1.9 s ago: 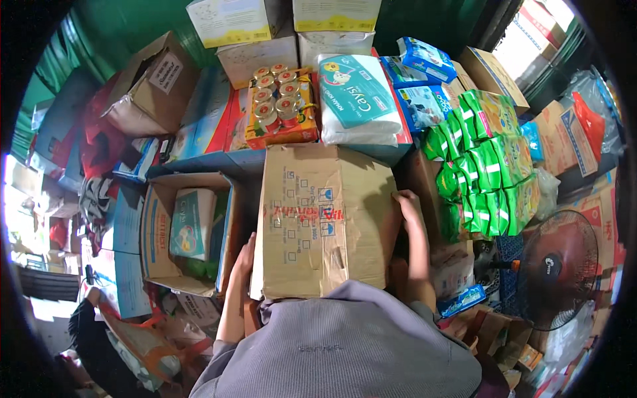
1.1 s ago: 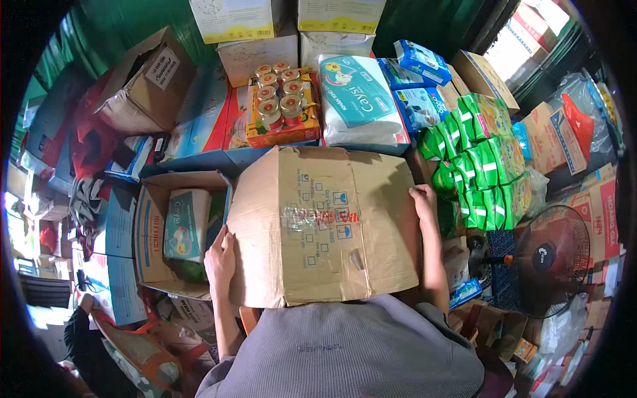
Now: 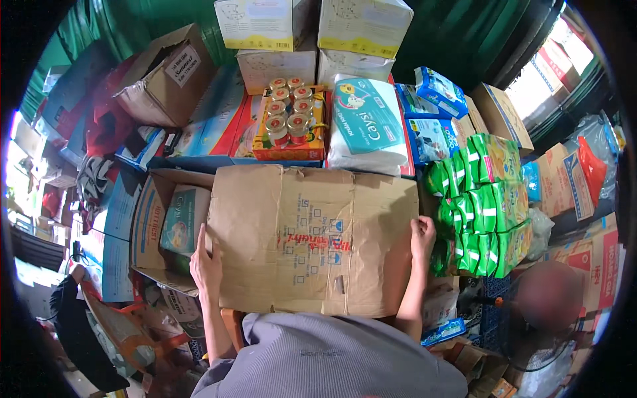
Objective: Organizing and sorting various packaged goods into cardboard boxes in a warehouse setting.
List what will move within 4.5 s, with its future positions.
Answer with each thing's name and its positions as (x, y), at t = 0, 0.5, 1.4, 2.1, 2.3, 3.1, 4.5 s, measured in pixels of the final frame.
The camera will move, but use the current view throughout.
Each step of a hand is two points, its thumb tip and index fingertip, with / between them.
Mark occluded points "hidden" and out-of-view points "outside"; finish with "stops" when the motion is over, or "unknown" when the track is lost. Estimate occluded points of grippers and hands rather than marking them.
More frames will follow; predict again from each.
teal and white Caysi tissue pack: (367, 121) (367, 121) (367, 121) (371, 122) (369, 123) (344, 206) (181, 223)
left hand: (216, 244)/(204, 227) (220, 244)/(208, 229) (238, 223)/(233, 199) (340, 175)/(326, 142) (329, 168)/(320, 140) (310, 240)/(304, 210) (155, 247)/(167, 248)
right hand: (414, 219)/(416, 219) (417, 222)/(420, 220) (413, 213)/(426, 208) (403, 171)/(414, 158) (407, 170)/(410, 161) (374, 261)/(376, 231) (195, 279)/(193, 248)

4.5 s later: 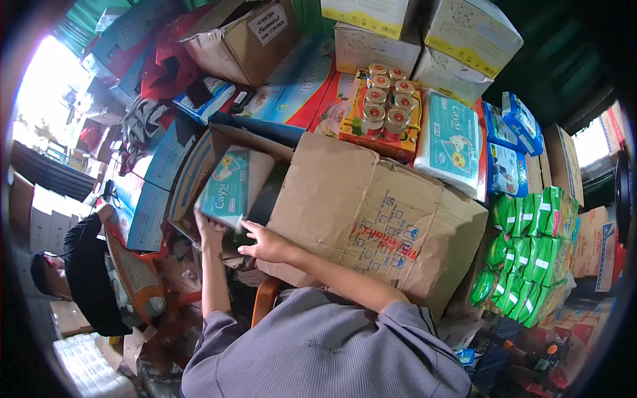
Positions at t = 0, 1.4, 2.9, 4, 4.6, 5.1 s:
teal and white Caysi tissue pack: (450, 141) (450, 141) (450, 141) (430, 210) (418, 224) (326, 189)
left hand: (199, 204)/(210, 207) (257, 227)/(262, 227) (426, 192)/(428, 165) (393, 206)/(389, 188) (369, 254)/(368, 207) (223, 253)/(262, 215)
right hand: (239, 250)/(244, 216) (370, 249)/(362, 234) (478, 203)/(482, 188) (473, 234)/(466, 231) (445, 252)/(449, 236) (361, 233)/(378, 185)

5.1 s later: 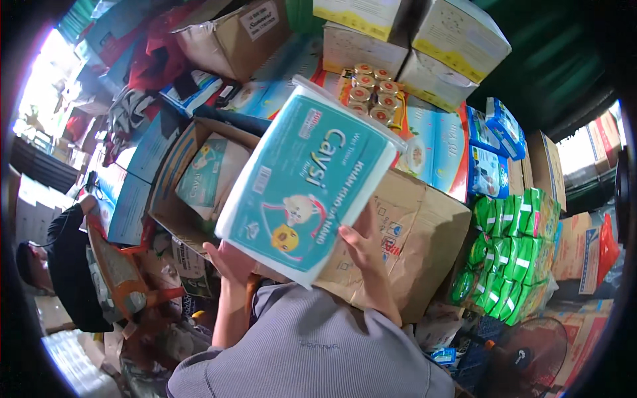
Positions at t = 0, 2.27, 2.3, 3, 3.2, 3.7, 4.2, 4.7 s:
teal and white Caysi tissue pack: (307, 184) (209, 173) stops
left hand: (202, 245)/(242, 209) (179, 198)/(195, 188) (179, 199)/(195, 189) (256, 150)/(248, 125) (324, 121)/(320, 98) (343, 69)/(347, 63) (353, 81)/(356, 72) (352, 81)/(351, 73)
right hand: (340, 228)/(358, 181) (244, 265)/(233, 252) (245, 265)/(234, 252) (316, 217)/(308, 197) (361, 180)/(362, 157) (403, 90)/(408, 84) (386, 94)/(399, 83) (379, 100)/(397, 88)

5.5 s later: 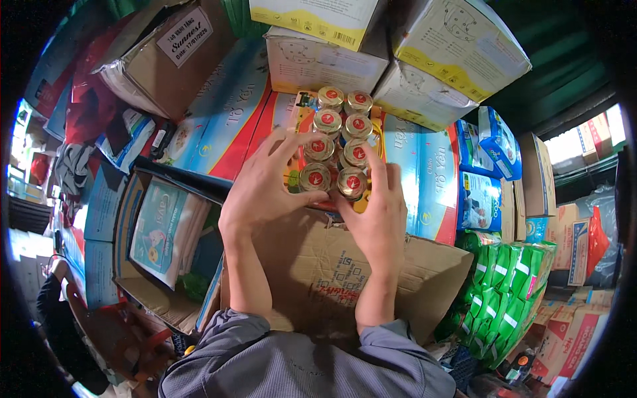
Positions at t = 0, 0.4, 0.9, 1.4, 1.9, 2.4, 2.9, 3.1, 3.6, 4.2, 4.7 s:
small gold-lidded glass jar: (315, 179) (310, 181) (252, 152) (254, 162) stops
small gold-lidded glass jar: (351, 183) (355, 193) (406, 193) stops
small gold-lidded glass jar: (318, 148) (318, 148) (318, 148) (318, 148) (286, 130) (254, 135) stops
small gold-lidded glass jar: (357, 153) (357, 153) (357, 153) (357, 153) (393, 157) (410, 174) stops
small gold-lidded glass jar: (326, 121) (326, 121) (326, 121) (326, 121) (326, 121) (326, 121) (327, 123) (325, 125) (207, 128) (230, 141) (230, 141)
small gold-lidded glass jar: (358, 126) (358, 126) (358, 126) (358, 126) (358, 126) (358, 126) (357, 127) (363, 135) (445, 184) (441, 185) (437, 185)
left hand: (320, 198)/(317, 135) (311, 196)/(300, 128) (257, 165)/(236, 118) (277, 147)/(252, 114) (304, 144)/(285, 123) (264, 140)/(248, 122) (326, 142)/(322, 113) (326, 139)/(319, 115) (219, 130)/(198, 120) (241, 124)/(225, 101) (318, 126)/(337, 94)
right hand: (340, 195)/(368, 149) (346, 203)/(364, 172) (401, 195)/(417, 181) (362, 176)/(389, 149) (388, 166)/(405, 152) (402, 172)/(414, 167) (344, 148)/(358, 120) (355, 147)/(370, 128) (436, 184)/(453, 174) (411, 148)/(429, 134) (350, 123)/(363, 95)

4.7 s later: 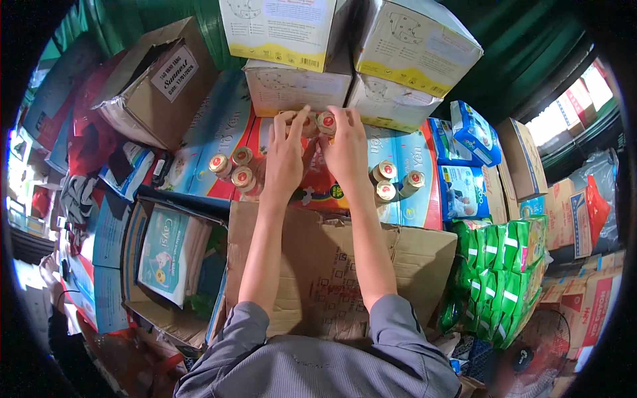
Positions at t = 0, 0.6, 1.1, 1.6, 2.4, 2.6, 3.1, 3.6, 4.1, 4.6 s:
orange Kid Grow box: (315, 164) (315, 164) (315, 164) (315, 164) (315, 164) (315, 164) (315, 161) (313, 160) (308, 157) (201, 308)
small gold-lidded glass jar: (304, 122) (223, 147) (196, 186) (213, 180) (218, 177) stops
small gold-lidded glass jar: (327, 122) (427, 163) (433, 214) (422, 198) (414, 198) stops
left hand: (297, 142)/(309, 113) (237, 147)/(216, 128) (203, 186)/(184, 173) (223, 184)/(201, 160) (223, 185)/(213, 154) (218, 184)/(201, 158) (294, 152)/(285, 134) (291, 160)/(272, 143) (284, 160)/(271, 159) (128, 254)/(102, 197)
right hand: (325, 137)/(332, 110) (427, 165)/(440, 157) (429, 213)/(439, 210) (417, 203)/(427, 196) (407, 202)/(429, 175) (411, 201)/(432, 174) (345, 174)/(361, 147) (325, 167)/(353, 143) (326, 172)/(357, 141) (310, 278)/(363, 202)

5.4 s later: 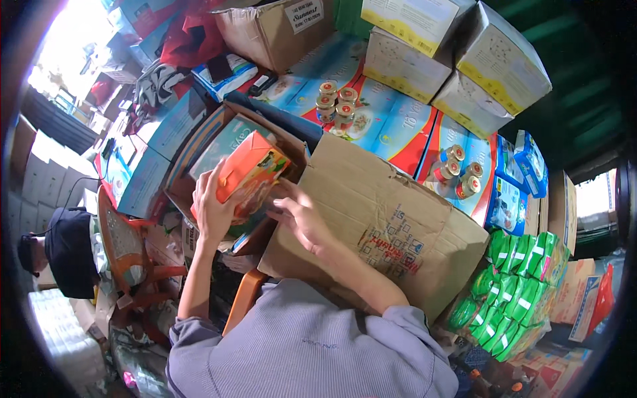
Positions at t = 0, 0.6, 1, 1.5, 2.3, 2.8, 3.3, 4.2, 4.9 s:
orange Kid Grow box: (251, 174) (269, 175) (274, 179) (263, 187) stops
small gold-lidded glass jar: (448, 171) (448, 171) (448, 171) (448, 171) (449, 167) (446, 172) (302, 191) (275, 156) (275, 152)
small gold-lidded glass jar: (469, 186) (469, 186) (469, 186) (469, 186) (472, 185) (468, 188) (371, 205) (290, 161) (287, 158)
left hand: (240, 192)/(223, 162) (256, 187)/(254, 175) (257, 194)/(256, 182) (268, 175)/(266, 157) (454, 177)/(457, 142) (448, 183)/(448, 158) (317, 206)/(306, 178) (277, 161)/(272, 145) (277, 165)/(273, 150)
right hand: (281, 201)/(282, 182) (290, 236)/(278, 232) (310, 228)/(298, 224) (346, 231)/(336, 224) (464, 183)/(486, 179) (456, 186)/(474, 186) (364, 205)/(385, 194) (292, 159)/(289, 152) (292, 162)/(289, 150)

